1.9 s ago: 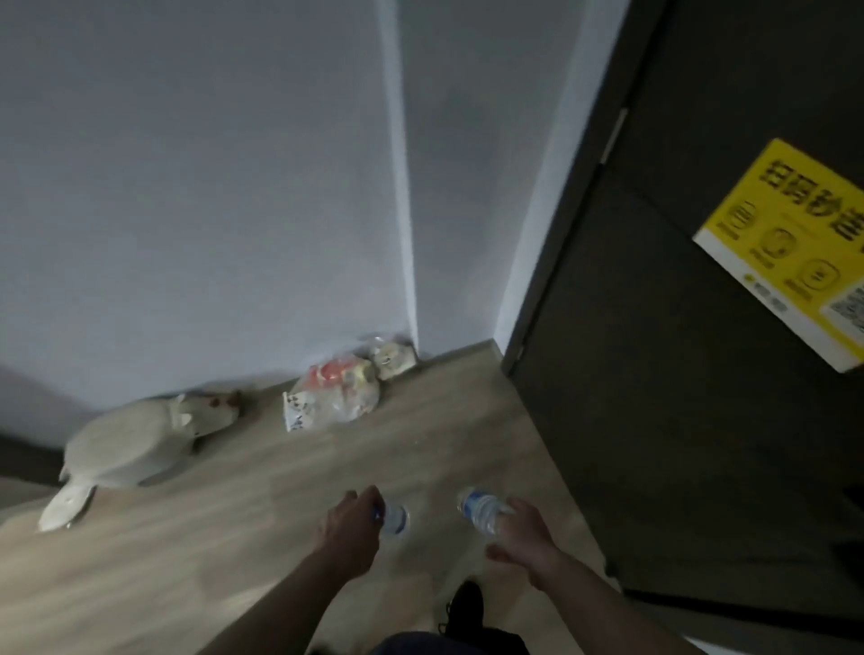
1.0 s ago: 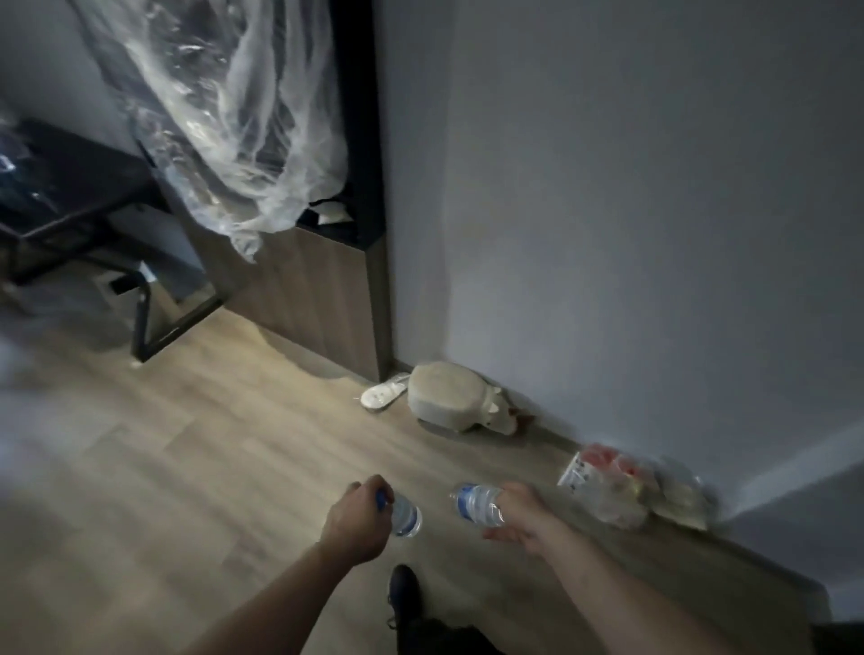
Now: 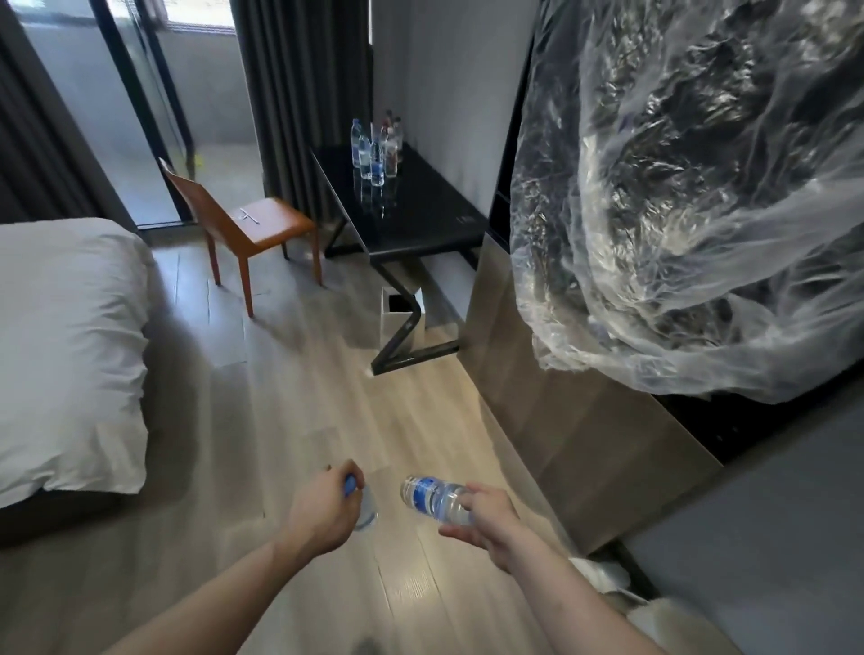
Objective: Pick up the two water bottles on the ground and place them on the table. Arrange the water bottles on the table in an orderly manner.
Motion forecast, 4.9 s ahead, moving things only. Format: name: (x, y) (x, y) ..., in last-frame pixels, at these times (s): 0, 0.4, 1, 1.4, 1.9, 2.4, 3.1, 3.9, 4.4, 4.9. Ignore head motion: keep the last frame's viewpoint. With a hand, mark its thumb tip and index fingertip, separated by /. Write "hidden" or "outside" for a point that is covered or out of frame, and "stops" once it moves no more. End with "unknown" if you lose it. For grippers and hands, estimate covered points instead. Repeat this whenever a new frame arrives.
blue-capped water bottle: (362, 505) (349, 378) (323, 268) (314, 214) (338, 176) (352, 168) (362, 168) stops
blue-capped water bottle: (439, 500) (418, 395) (377, 274) (366, 233) (383, 200) (389, 189) stops
left hand: (352, 482)/(357, 483) (339, 348)/(338, 349) (312, 233)/(314, 230) (307, 180)/(308, 178) (331, 144)/(332, 141) (352, 136)/(354, 136) (359, 138)/(362, 139) (354, 113)/(362, 109) (355, 92)/(360, 89) (372, 95)/(377, 94)
right hand: (458, 502)/(459, 484) (428, 381)/(430, 372) (382, 243)/(385, 242) (364, 200)/(369, 203) (384, 169)/(388, 173) (389, 155)/(393, 158) (379, 148)/(381, 143) (366, 121)/(371, 117) (364, 109)/(367, 103) (375, 100)/(381, 98)

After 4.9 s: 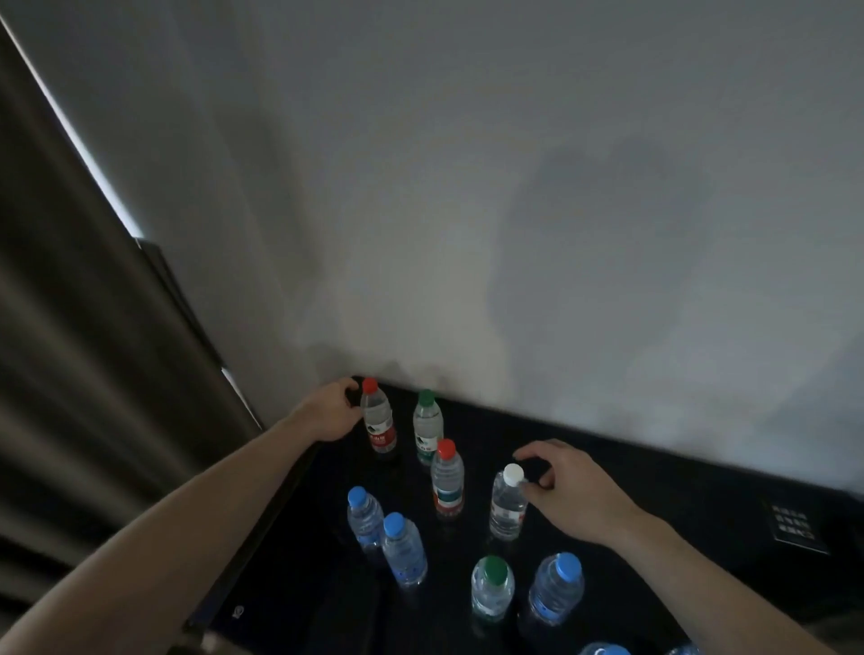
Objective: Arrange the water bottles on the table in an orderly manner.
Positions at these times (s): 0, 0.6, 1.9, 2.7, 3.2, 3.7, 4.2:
red-capped water bottle: (378, 416) (376, 413) (382, 367) (391, 363) stops
green-capped water bottle: (428, 427) (428, 427) (423, 423) (420, 378) (416, 369) stops
left hand: (361, 407)/(358, 389) (377, 389)/(367, 382) (384, 344)/(375, 339) (391, 336)/(385, 327) stops
right hand: (517, 484)/(510, 457) (450, 428)/(451, 401) (431, 413)/(421, 382) (427, 351)/(421, 345) (423, 346)/(416, 337) (414, 343)/(406, 339) (414, 341)/(403, 338)

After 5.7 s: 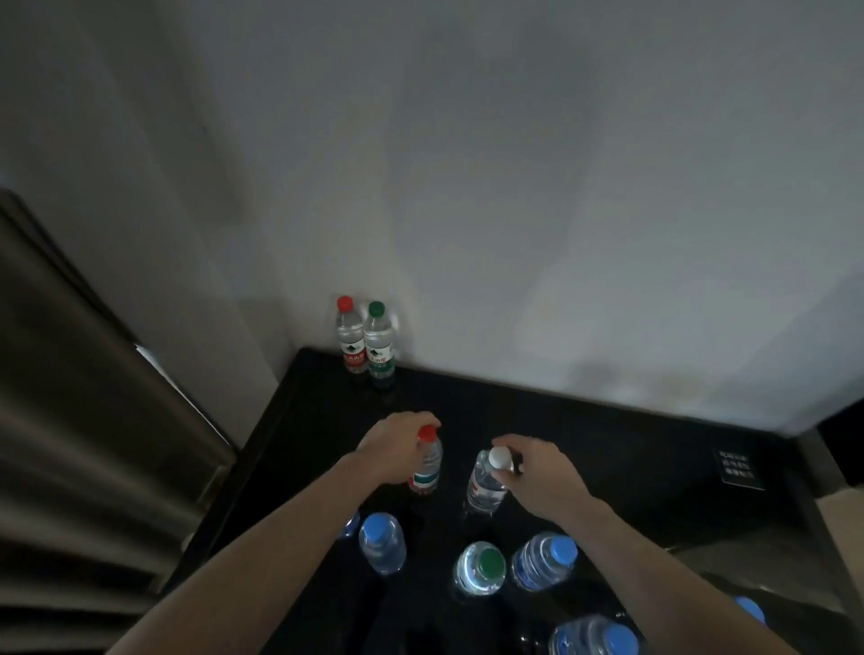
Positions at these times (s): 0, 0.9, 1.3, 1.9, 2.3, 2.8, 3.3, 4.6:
red-capped water bottle: (425, 461) (426, 454) (415, 453) (413, 458) (408, 461) (439, 451) (483, 449) (505, 392)
white-capped water bottle: (489, 481) (514, 481) (511, 485) (512, 497) stops
blue-capped water bottle: (382, 543) (382, 543) (382, 543) (382, 543) (383, 543) (377, 495) (400, 422) (408, 344)
left hand: (428, 439)/(438, 419) (431, 425)/(436, 410) (422, 428)/(427, 409) (375, 446)/(369, 429) (370, 547)/(374, 512) (380, 477)/(374, 464) (410, 390)/(396, 382) (407, 318)/(410, 314)
right hand: (493, 467)/(490, 444) (543, 461)/(512, 432) (531, 463)/(505, 439) (484, 473)/(479, 433) (425, 454)/(397, 429) (468, 440)/(465, 425) (487, 408)/(501, 410) (513, 377)/(509, 368)

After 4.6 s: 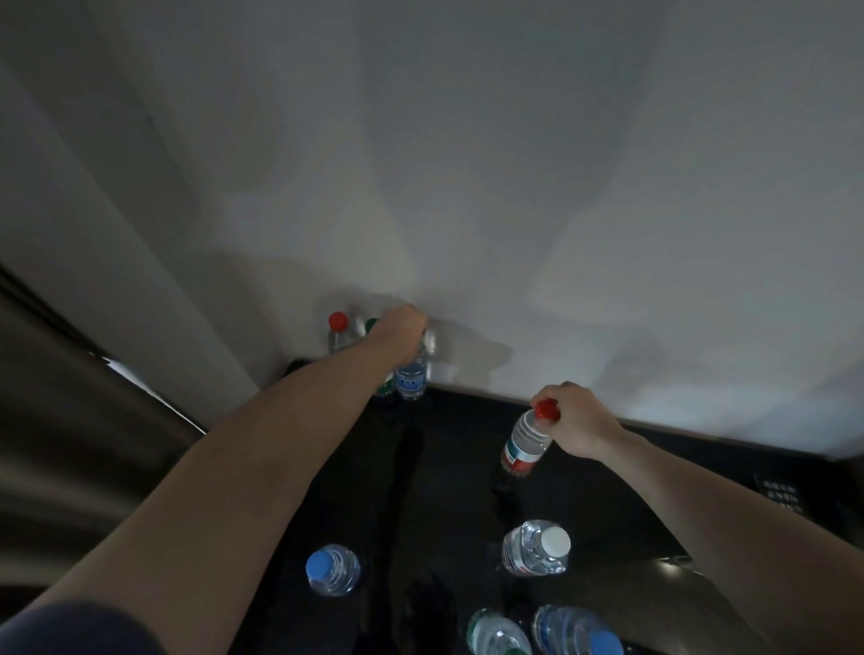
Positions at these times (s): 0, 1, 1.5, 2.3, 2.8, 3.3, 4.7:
red-capped water bottle: (529, 439) (458, 376) (438, 376) (439, 372) (439, 371) (449, 376) (449, 376)
left hand: (411, 343)/(413, 337) (405, 333)/(413, 323) (402, 336)/(415, 322) (400, 342)/(416, 323) (402, 365)/(412, 332) (400, 572)/(407, 530) outside/(629, 642)
right hand: (537, 418)/(532, 405) (456, 338)/(461, 339) (429, 352)/(433, 342) (427, 344)/(437, 337) (439, 367)/(448, 336) (595, 592)/(577, 552) outside

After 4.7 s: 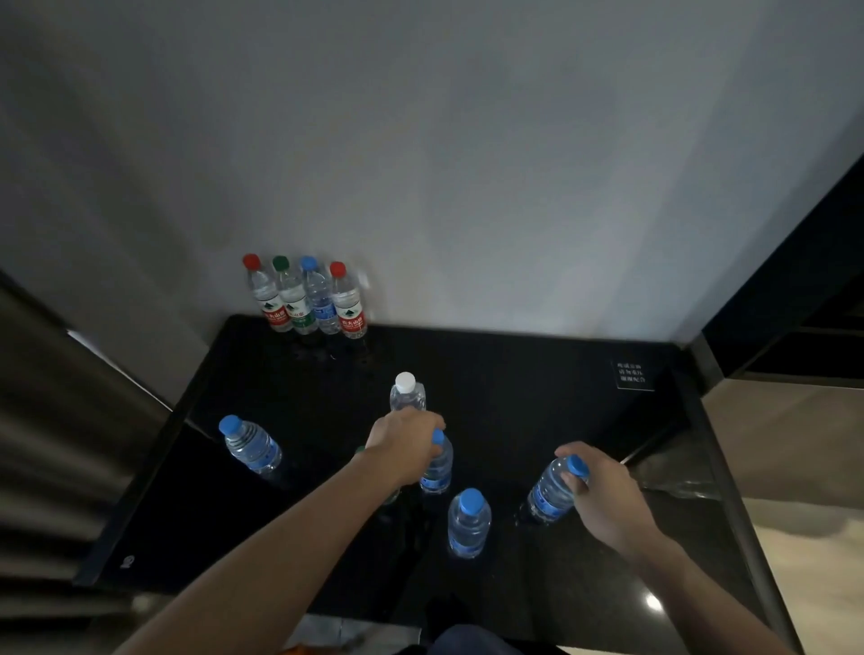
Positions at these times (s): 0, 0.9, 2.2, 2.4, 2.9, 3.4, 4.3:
blue-capped water bottle: (555, 490) (565, 473) (453, 353) (448, 351) (446, 349) (425, 311) (399, 302)
blue-capped water bottle: (436, 463) (458, 456) (367, 321) (367, 313) (368, 304) stops
left hand: (437, 443)/(442, 426) (465, 426)/(445, 424) (373, 287)/(361, 284) (371, 278)/(360, 276) (362, 270)/(357, 270) (370, 264)/(359, 265) (370, 263)/(359, 264)
right hand: (568, 472)/(555, 452) (569, 446)/(561, 425) (455, 332)/(442, 320) (462, 339)/(443, 329) (437, 325)/(441, 316) (425, 282)/(418, 279) (392, 266)/(390, 257)

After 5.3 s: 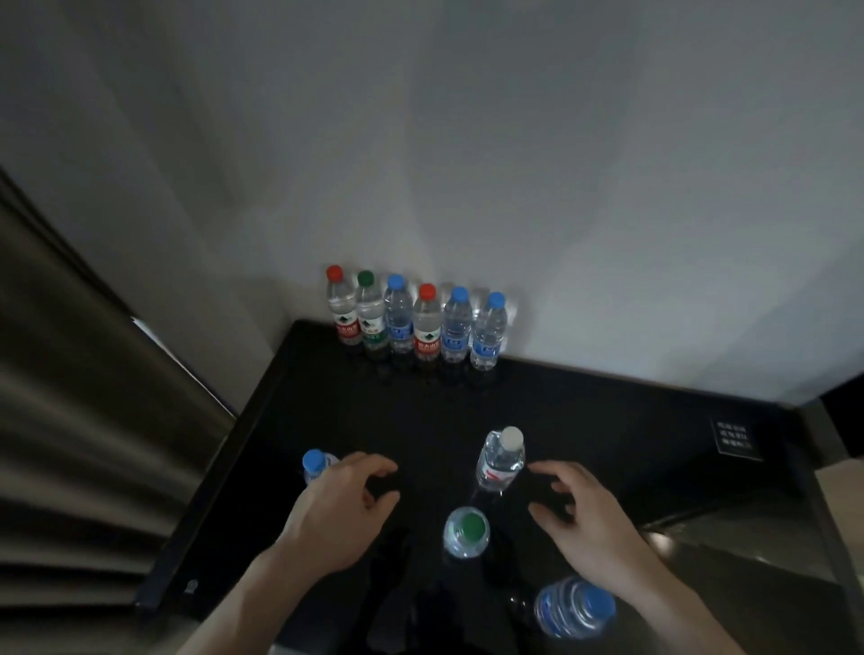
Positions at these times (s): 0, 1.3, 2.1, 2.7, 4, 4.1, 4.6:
blue-capped water bottle: (572, 608) (764, 593) (782, 509) (692, 403) (653, 392) (653, 389) (646, 386)
green-capped water bottle: (466, 532) (539, 529) (592, 434) (545, 374) (513, 348) stops
left hand: (399, 490)/(399, 461) (606, 520)/(585, 510) (682, 421)/(655, 411) (595, 342)/(584, 333) (546, 313)/(538, 310) stops
right hand: (527, 510)/(524, 470) (755, 557)/(748, 518) (761, 481)/(752, 448) (680, 388)/(676, 372) (638, 389)/(639, 371) (637, 388)/(640, 370) (631, 378)/(632, 365)

